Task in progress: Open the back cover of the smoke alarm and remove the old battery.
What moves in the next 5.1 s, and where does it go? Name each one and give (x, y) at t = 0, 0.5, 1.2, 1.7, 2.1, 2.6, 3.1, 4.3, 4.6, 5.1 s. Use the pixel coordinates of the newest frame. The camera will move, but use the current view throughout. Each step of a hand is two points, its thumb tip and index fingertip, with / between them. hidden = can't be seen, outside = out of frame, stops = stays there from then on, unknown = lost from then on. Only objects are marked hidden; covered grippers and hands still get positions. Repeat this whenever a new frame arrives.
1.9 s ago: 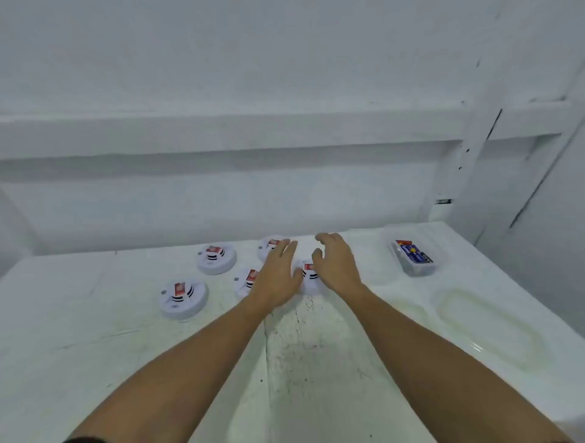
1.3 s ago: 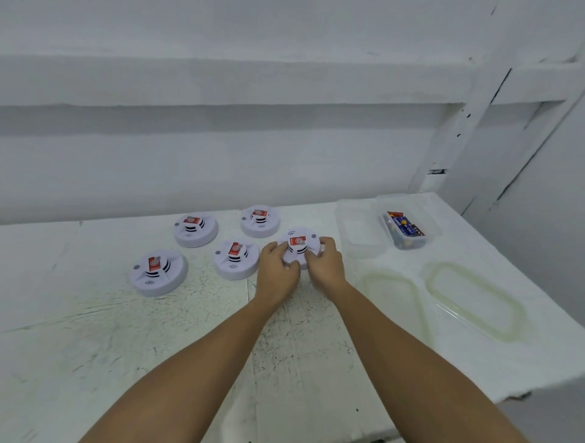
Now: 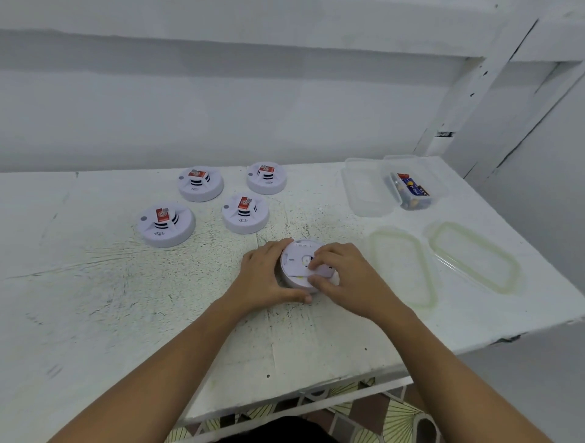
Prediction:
white round smoke alarm: (304, 265) (299, 264) (301, 265) (307, 263) (306, 261) (305, 260) (305, 231) (308, 224) stops
white plastic back cover: (305, 260) (301, 261) (302, 263) (322, 226) (319, 222) (333, 227) stops
blue and yellow battery: hidden hidden hidden (321, 259) (321, 259) (320, 257) (315, 229) (358, 172) (356, 182) (350, 182)
left hand: (316, 298)/(298, 242) (317, 291)/(299, 240) (317, 290)/(300, 245) (318, 293)/(297, 242) (317, 289)/(296, 233) (315, 282)/(298, 232) (319, 244)/(292, 205) stops
right hand: (311, 276)/(308, 266) (308, 267)/(301, 253) (309, 272)/(300, 257) (329, 226)/(324, 211) (325, 223)/(321, 215) (322, 240)/(320, 242) (319, 217)/(313, 218) (360, 164)/(362, 160) (354, 179)/(357, 178) (370, 149)/(370, 152)

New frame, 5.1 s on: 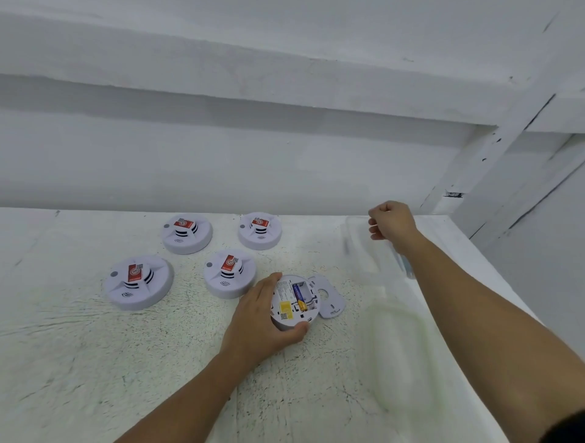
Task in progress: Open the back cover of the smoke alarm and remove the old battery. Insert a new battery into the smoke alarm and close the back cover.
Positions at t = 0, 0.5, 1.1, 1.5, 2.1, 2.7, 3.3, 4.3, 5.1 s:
blue and yellow battery: (299, 296) (300, 296) (301, 298) (305, 299) (309, 299) (370, 226) (354, 245) stops
right hand: (373, 213)/(373, 216) (304, 294)/(294, 293) (302, 302)/(310, 301) (309, 311)/(299, 298) (316, 304)/(303, 298) (367, 222)/(369, 220) (356, 238)/(357, 240) (429, 246)/(428, 248) (416, 214)/(428, 210)

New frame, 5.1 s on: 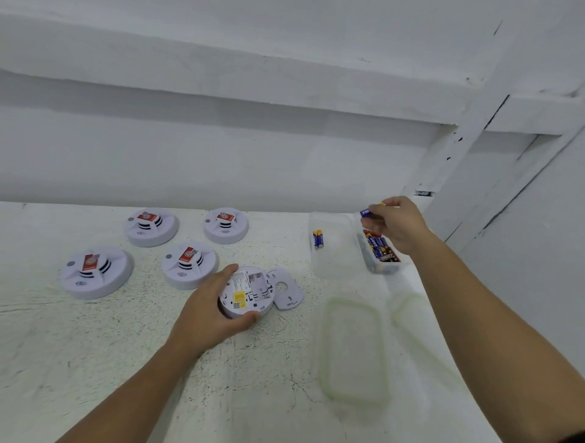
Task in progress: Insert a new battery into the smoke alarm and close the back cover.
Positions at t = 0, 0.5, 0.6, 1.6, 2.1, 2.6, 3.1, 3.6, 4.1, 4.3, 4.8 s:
blue and yellow battery: (370, 213) (259, 273) (256, 278) (252, 287) stops
right hand: (371, 207)/(381, 204) (256, 273)/(257, 268) (253, 280)/(252, 273) (256, 294)/(252, 284) (257, 292)/(253, 281) (257, 295)/(253, 283) (264, 270)/(257, 273) (393, 241)/(392, 240) (382, 251)/(385, 248) (385, 238)/(392, 236) (314, 228)/(314, 219)

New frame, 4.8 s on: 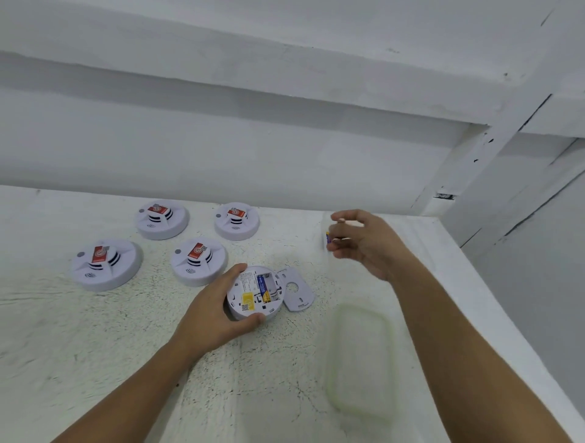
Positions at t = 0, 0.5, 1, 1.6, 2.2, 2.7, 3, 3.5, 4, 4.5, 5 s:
white round smoke alarm: (255, 293) (254, 294) (255, 293) (255, 293) (256, 292) (254, 294) (252, 297) (232, 318) (229, 320) (223, 322) (222, 320)
white plastic back cover: (295, 289) (295, 289) (295, 289) (295, 289) (295, 289) (295, 289) (282, 277) (279, 281) (239, 302) (220, 317) (214, 316)
black and red battery: (340, 234) (270, 266) (270, 287) (269, 286) (270, 287) (269, 289) (269, 289) (269, 289) (269, 289) hidden hidden
left hand: (264, 319)/(248, 264) (264, 318)/(246, 263) (266, 314)/(244, 261) (264, 315)/(242, 260) (264, 315)/(243, 260) (264, 318)/(244, 261) (262, 321)/(242, 264) (242, 345)/(225, 282) (238, 351)/(226, 288) (228, 364)/(226, 293) (226, 365)/(227, 287)
right hand: (330, 232)/(330, 222) (263, 268)/(267, 261) (261, 277)/(264, 273) (262, 278)/(268, 273) (263, 280)/(267, 271) (276, 276)/(263, 276) (288, 288)/(284, 288) (281, 288)/(291, 294) (249, 319)/(250, 307) (239, 327)/(234, 317) (231, 327)/(211, 310)

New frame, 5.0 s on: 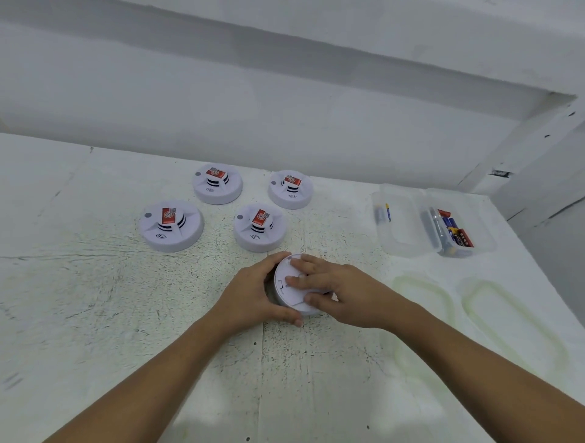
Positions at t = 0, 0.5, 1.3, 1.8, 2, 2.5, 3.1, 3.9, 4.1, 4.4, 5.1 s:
white round smoke alarm: (300, 286) (298, 283) (305, 285) (309, 263) (305, 261) (303, 267) stops
left hand: (308, 328)/(302, 254) (307, 326)/(302, 255) (309, 323)/(300, 256) (287, 270)/(293, 254) (278, 271)/(287, 250) (277, 273)/(285, 249) stops
right hand: (307, 293)/(285, 276) (300, 293)/(285, 273) (334, 305)/(307, 272) (328, 268)/(329, 248) (325, 258)/(320, 247) (326, 264)/(318, 266) (325, 266)/(320, 269) (325, 273)/(317, 268) stops

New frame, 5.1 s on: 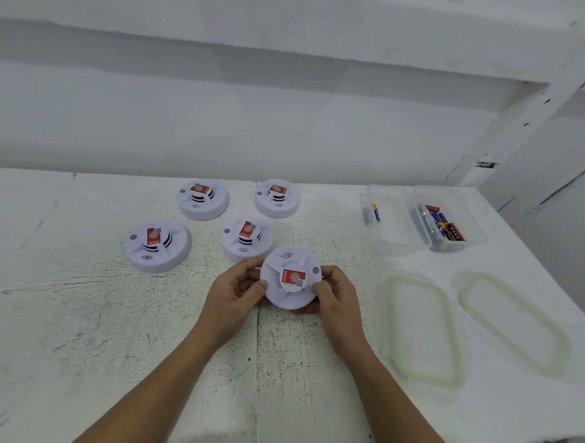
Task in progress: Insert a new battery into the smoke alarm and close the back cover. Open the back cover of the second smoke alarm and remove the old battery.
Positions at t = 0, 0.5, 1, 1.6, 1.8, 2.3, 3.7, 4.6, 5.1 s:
white round smoke alarm: (291, 278) (291, 278) (290, 279) (290, 279) (290, 279) (299, 272) (322, 236) (326, 240) (326, 240)
white round smoke alarm: (248, 237) (248, 237) (248, 237) (248, 237) (248, 237) (248, 237) (257, 236) (264, 249) (278, 302)
left hand: (264, 282)/(270, 258) (264, 283)/(270, 259) (263, 283)/(269, 259) (264, 282)/(272, 260) (263, 282)/(273, 259) (284, 279)/(282, 250) (266, 228)/(261, 213) (240, 236)/(234, 232) (261, 293)/(263, 275)
right hand: (314, 280)/(307, 275) (313, 281)/(306, 276) (312, 283)/(307, 276) (311, 282)/(307, 276) (312, 282)/(307, 276) (317, 266)/(316, 263) (325, 245)/(323, 225) (290, 227)/(290, 239) (294, 293)/(291, 289)

